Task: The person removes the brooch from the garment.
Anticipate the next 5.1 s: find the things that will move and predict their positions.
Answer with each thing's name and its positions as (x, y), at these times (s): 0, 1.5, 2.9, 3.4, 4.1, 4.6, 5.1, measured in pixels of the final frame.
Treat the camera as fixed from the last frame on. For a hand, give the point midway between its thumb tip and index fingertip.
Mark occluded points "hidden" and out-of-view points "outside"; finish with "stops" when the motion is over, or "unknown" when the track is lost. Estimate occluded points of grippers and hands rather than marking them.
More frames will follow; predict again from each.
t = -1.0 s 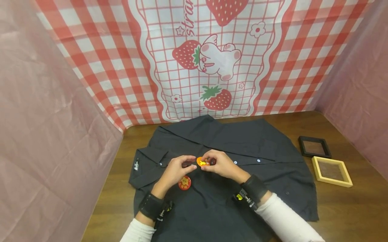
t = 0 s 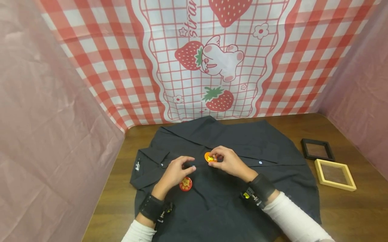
orange round brooch: (210, 157) (225, 150) (240, 148) (244, 146) (256, 144) (261, 141) (274, 138)
right hand: (212, 160) (227, 153) (242, 152) (247, 150) (258, 147) (264, 145) (276, 141)

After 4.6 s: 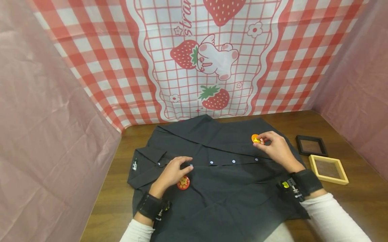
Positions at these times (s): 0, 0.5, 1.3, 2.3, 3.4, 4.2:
orange round brooch: (256, 138) (269, 135) (281, 133) (298, 135) (304, 136) (307, 139)
right hand: (259, 142) (271, 138) (284, 136) (300, 136) (307, 137) (312, 140)

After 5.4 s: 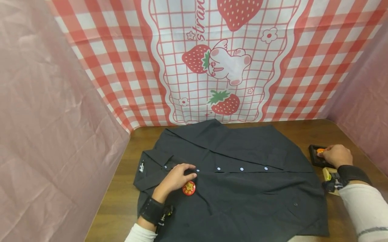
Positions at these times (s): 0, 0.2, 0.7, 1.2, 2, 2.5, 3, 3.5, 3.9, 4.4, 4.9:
right hand: (325, 154) (326, 155) (326, 154) (326, 150) (322, 143) (319, 140) (315, 141) (308, 140) (304, 139) (300, 140) (297, 141)

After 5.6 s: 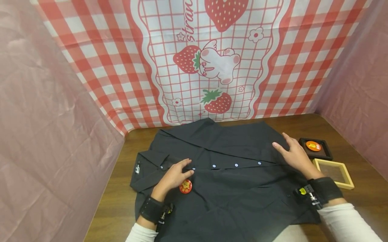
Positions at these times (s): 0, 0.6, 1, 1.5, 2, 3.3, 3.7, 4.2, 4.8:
right hand: (281, 138) (276, 139) (272, 139) (265, 139) (262, 140) (252, 143) (250, 145) (247, 146) (243, 148)

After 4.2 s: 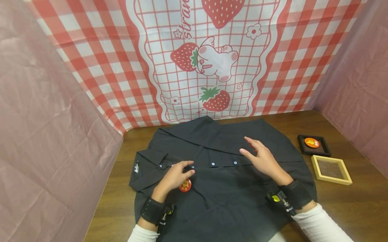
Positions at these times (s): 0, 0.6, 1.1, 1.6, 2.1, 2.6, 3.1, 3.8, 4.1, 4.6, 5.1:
left hand: (198, 166) (197, 167) (195, 166) (195, 167) (194, 167) (193, 168) (192, 169) (191, 172) stops
right hand: (246, 144) (242, 146) (239, 147) (233, 150) (229, 150) (225, 153) (220, 153) (215, 155) (212, 158) (208, 161) (203, 167)

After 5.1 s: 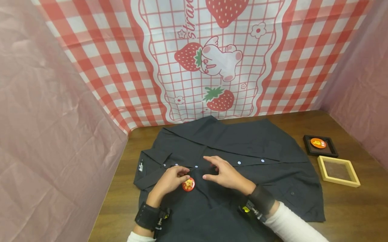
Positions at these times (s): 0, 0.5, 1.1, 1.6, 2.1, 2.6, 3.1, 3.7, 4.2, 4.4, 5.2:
left hand: (193, 174) (194, 175) (193, 177) (194, 179) (193, 181) (192, 183) (192, 185) (190, 184) (190, 186) (190, 186) (191, 182)
right hand: (206, 166) (203, 170) (200, 175) (199, 180) (197, 182) (195, 185) (196, 187) (197, 187) (196, 187) (196, 187) (196, 183)

